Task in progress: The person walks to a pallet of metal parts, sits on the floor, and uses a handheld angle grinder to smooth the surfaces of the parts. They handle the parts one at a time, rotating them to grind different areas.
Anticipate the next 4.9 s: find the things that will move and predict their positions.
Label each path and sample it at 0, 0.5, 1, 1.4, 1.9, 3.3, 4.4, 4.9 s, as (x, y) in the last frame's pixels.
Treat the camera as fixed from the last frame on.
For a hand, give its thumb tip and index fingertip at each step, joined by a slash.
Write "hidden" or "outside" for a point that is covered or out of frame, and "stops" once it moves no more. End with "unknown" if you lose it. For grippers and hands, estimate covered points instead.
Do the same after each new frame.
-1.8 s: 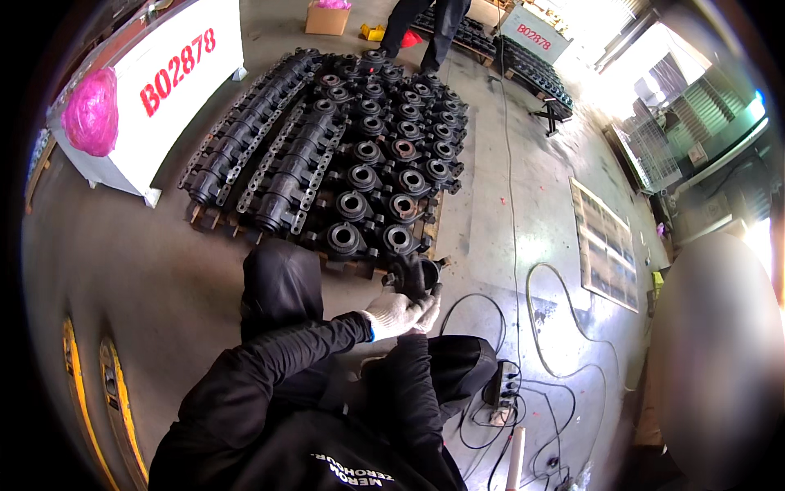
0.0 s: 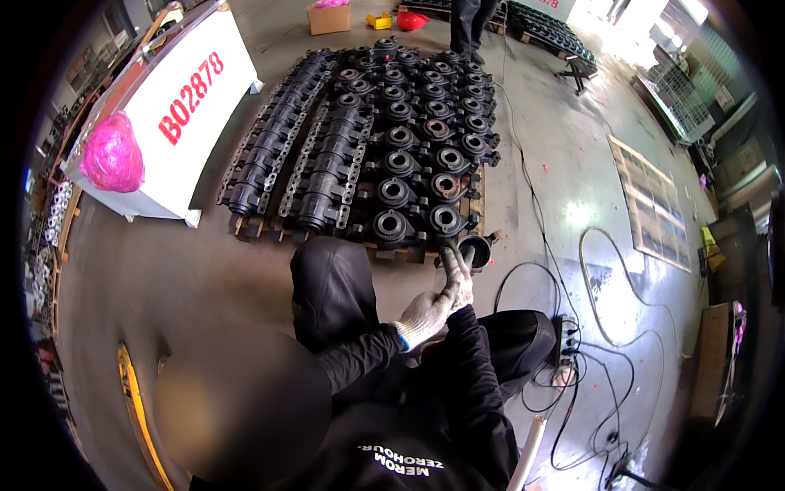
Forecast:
left hand: (455, 290)/(449, 314) (455, 295)/(471, 273) (454, 317)/(459, 310) (468, 315)/(470, 307) (463, 317)/(464, 311) (488, 311)/(485, 310) (457, 322)/(469, 285) (468, 217)/(459, 175)
right hand: (437, 271)/(443, 247) (436, 280)/(449, 269) (424, 314)/(428, 302) (434, 324)/(435, 313) (421, 308)/(421, 296) (406, 308)/(400, 290) (417, 371)/(427, 317) (583, 290)/(607, 271)

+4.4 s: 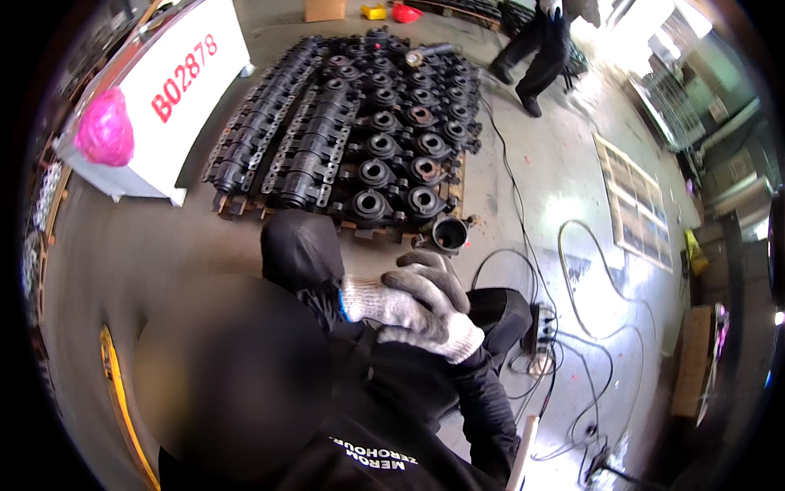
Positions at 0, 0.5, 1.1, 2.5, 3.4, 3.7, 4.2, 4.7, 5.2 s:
angle grinder with red wire cup brush: hidden hidden (455, 412) (496, 230) (476, 248) (482, 251) (480, 252) (481, 247) (486, 243)
left hand: (425, 294)/(438, 259) (437, 190)/(430, 151) (416, 241)/(419, 230) (478, 277)/(472, 255) (483, 289)/(462, 281) (488, 288)/(471, 281) (481, 295)/(475, 290) (491, 283)/(466, 279) (495, 279)/(466, 270)
right hand: (384, 338)/(394, 280) (551, 263)/(577, 248) (429, 413)/(439, 428) (485, 231)/(501, 226) (468, 231)/(494, 232) (473, 233)/(501, 235) (469, 232)/(496, 232) (476, 230)/(498, 235) (488, 223)/(486, 233)

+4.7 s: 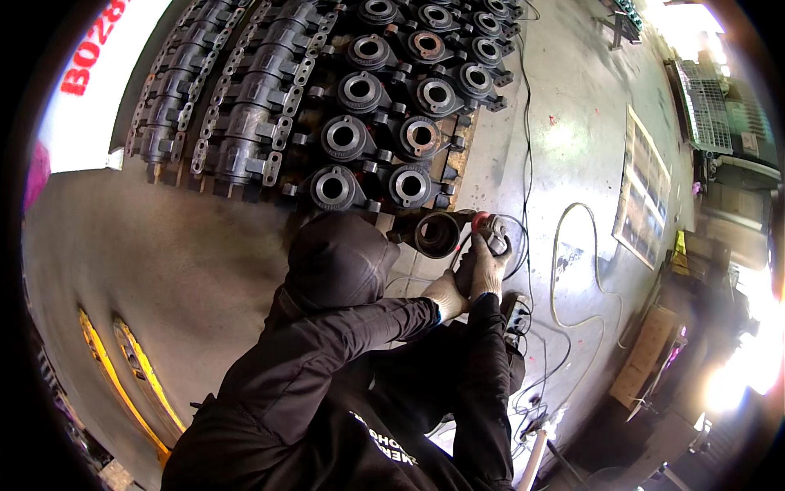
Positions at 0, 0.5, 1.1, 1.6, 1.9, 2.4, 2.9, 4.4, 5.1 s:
angle grinder with red wire cup brush: (478, 255) (486, 254) (487, 255) (477, 275) (453, 288) (430, 286) (429, 272) (442, 273) (432, 265)
left hand: (478, 306)/(451, 285) (484, 309)/(454, 279) (483, 305)/(459, 269) (455, 321)/(450, 302) (432, 337)/(425, 301) (420, 335)/(412, 310) (424, 321)/(408, 296) (431, 329)/(416, 296) (426, 317)/(422, 300)
right hand: (479, 239)/(501, 239) (495, 231)/(488, 235) (501, 229)/(486, 230) (491, 253)/(487, 255) (450, 272)/(482, 273) (422, 280)/(463, 277) (415, 259)/(455, 253) (433, 260)/(469, 259) (420, 257)/(459, 252)

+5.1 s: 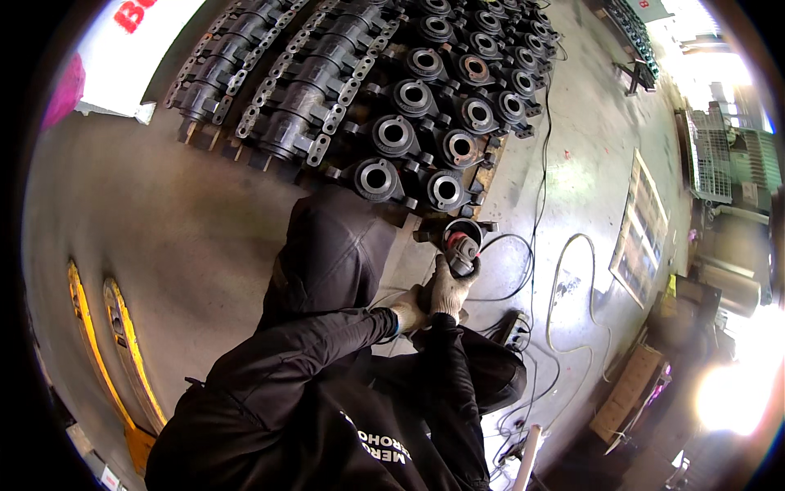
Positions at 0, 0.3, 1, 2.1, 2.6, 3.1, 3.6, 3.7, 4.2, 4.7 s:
angle grinder with red wire cup brush: (450, 270) (447, 263) (546, 326) (553, 347) (554, 347) (546, 343) (534, 325) (532, 321) (496, 272) (478, 254)
black cast housing with rusty patch: (460, 234) (460, 234) (460, 234) (458, 223) (463, 242) (440, 218) (445, 223) (445, 231) stops
left hand: (437, 320)/(434, 304) (436, 313)/(426, 294) (429, 283)/(420, 264) (420, 236)/(415, 222) (439, 263)/(434, 257) (421, 230)/(413, 228) (417, 231)/(406, 223) (445, 257)/(437, 248) (479, 325)/(466, 291) (475, 306)/(467, 291)
right hand: (443, 259)/(477, 260) (440, 254)/(474, 254) (581, 308)/(586, 307) (594, 338)/(584, 334) (593, 337)/(583, 331) (589, 332)/(579, 327) (550, 310)/(574, 310) (542, 303)/(572, 305) (489, 265)/(531, 264) (470, 241)/(504, 240)

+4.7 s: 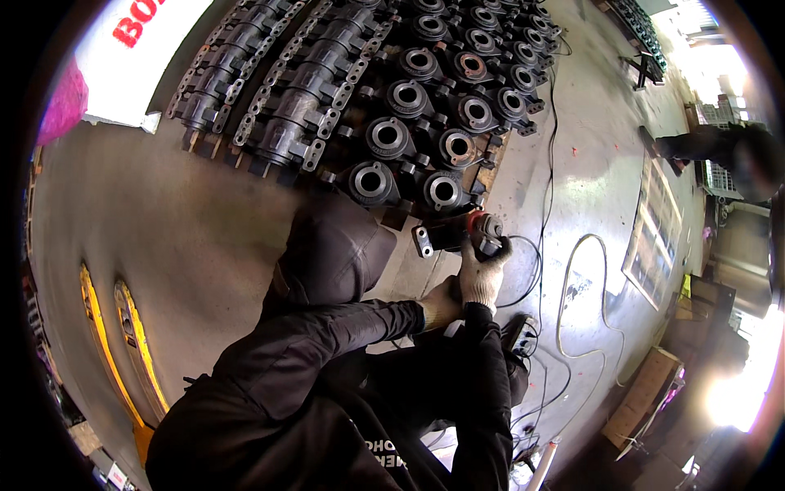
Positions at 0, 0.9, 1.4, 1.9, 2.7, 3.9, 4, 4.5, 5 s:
angle grinder with red wire cup brush: (478, 255) (466, 248) (458, 251) (472, 256) (492, 306) (502, 312) (510, 315) (531, 333) (546, 334)
left hand: (476, 309)/(468, 293) (470, 301)/(470, 285) (456, 314)/(465, 301) (472, 313)/(478, 295) (433, 253)/(414, 249) (427, 242)/(422, 252) (431, 233)/(430, 255) (445, 211)/(453, 220) (458, 227)/(468, 238)
right hand: (467, 242)/(505, 240) (450, 241)/(489, 224) (443, 245)/(471, 234) (458, 249)/(480, 245) (500, 287)/(537, 290) (513, 296)/(543, 303) (522, 299)/(555, 304) (551, 317)/(575, 317) (572, 324)/(584, 329)

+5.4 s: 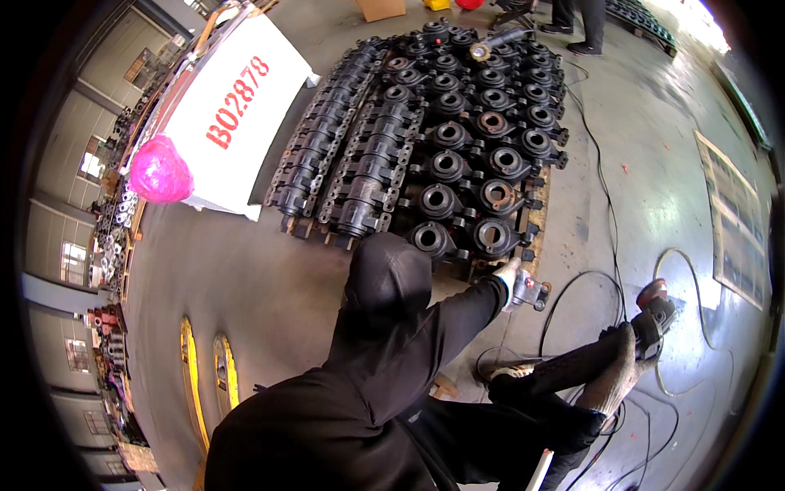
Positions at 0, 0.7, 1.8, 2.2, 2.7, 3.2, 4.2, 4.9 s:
angle grinder with red wire cup brush: (601, 350) (610, 346) (602, 349) (605, 345) (607, 336) (603, 333) (618, 334) (622, 326)
black cast housing with round bore: (428, 239) (428, 239) (440, 246) (436, 204) (455, 157) (459, 152) (459, 152) hidden
black cast housing with round bore: (493, 237) (493, 237) (493, 237) (493, 237) (493, 237) (493, 237) (531, 186) (530, 155)
left hand: (530, 259)/(539, 273) (549, 244)/(549, 254) (438, 243)/(443, 246) (429, 204)/(436, 211) (456, 151)/(457, 158) (491, 210)/(478, 232) (520, 177)/(517, 187) (525, 140)/(512, 152)
right hand: (635, 328)/(657, 335) (643, 315)/(664, 324) (636, 315)/(653, 326) (637, 315)/(650, 326) (635, 304)/(646, 315) (636, 302)/(648, 312) (641, 307)/(658, 319) (639, 304)/(637, 309)

